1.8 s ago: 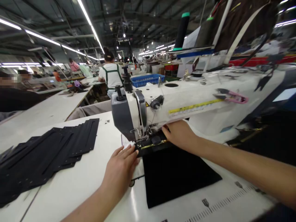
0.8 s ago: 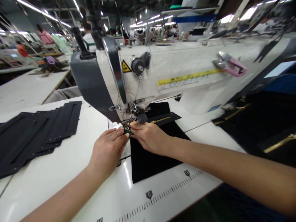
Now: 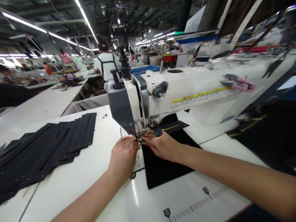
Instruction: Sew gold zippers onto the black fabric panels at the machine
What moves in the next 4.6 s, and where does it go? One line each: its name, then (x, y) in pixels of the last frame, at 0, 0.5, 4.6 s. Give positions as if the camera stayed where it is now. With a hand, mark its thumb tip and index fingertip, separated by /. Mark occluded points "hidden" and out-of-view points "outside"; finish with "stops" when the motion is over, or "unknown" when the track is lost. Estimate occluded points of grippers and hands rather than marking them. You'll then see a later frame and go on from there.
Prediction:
right hand: (145, 142)/(141, 143) (145, 142)/(141, 144) (258, 151)/(264, 158)

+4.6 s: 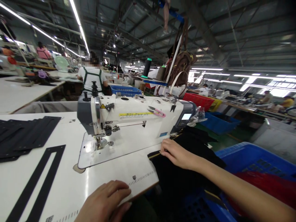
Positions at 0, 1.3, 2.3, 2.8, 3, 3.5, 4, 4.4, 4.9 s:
black fabric panel with gold zipper: (178, 174) outside (121, 215) (153, 160) (122, 178) (126, 175) (122, 171) (124, 172) (119, 173)
right hand: (163, 151)/(164, 154) (132, 192)/(128, 203) (142, 188)/(144, 182) (156, 216)/(138, 201) (112, 198)/(108, 188) (132, 142)/(134, 143) (108, 168)/(103, 154) (105, 170)/(102, 156) (104, 166)/(97, 156)

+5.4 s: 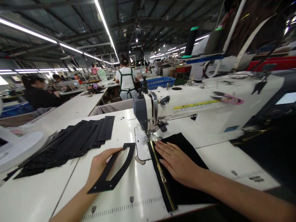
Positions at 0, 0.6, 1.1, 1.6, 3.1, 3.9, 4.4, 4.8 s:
black fabric panel with gold zipper: (180, 170) (181, 173) (177, 160) (175, 160) (180, 170) (176, 159) (175, 153) (176, 155)
black slotted zipper facing strip: (116, 168) (161, 174) (158, 161) (157, 160) (159, 167) (159, 161) (157, 155) (158, 157)
left hand: (118, 156)/(124, 150) (149, 159)/(155, 156) (149, 163)/(153, 155) (147, 160)/(154, 154) (149, 157)/(155, 153) (151, 149)/(155, 145) stops
right hand: (162, 160)/(154, 148) (161, 160)/(152, 147) (161, 165)/(153, 144) (161, 167)/(154, 144) (163, 161)/(153, 146) (162, 153)/(151, 142) stops

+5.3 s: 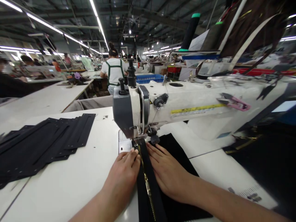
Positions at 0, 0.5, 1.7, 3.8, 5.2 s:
black fabric panel with gold zipper: (169, 179) (166, 171) (170, 164) (160, 152) (159, 141)
black slotted zipper facing strip: (148, 184) (146, 180) (145, 167) (143, 157) (141, 146)
left hand: (137, 163)/(143, 158) (135, 159)/(141, 157) (135, 164)/(142, 161) (133, 164)/(144, 157) (135, 154)/(142, 153)
right hand: (151, 168)/(139, 153) (152, 164)/(139, 154) (159, 205)/(144, 201) (147, 142)/(145, 145) (146, 162)/(139, 162)

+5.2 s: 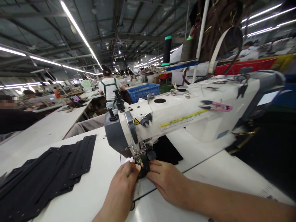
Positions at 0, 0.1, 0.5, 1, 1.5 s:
right hand: (151, 181)/(144, 182) (152, 182)/(145, 183) (151, 179)/(145, 182) (150, 174)/(145, 178) (149, 173)/(144, 175)

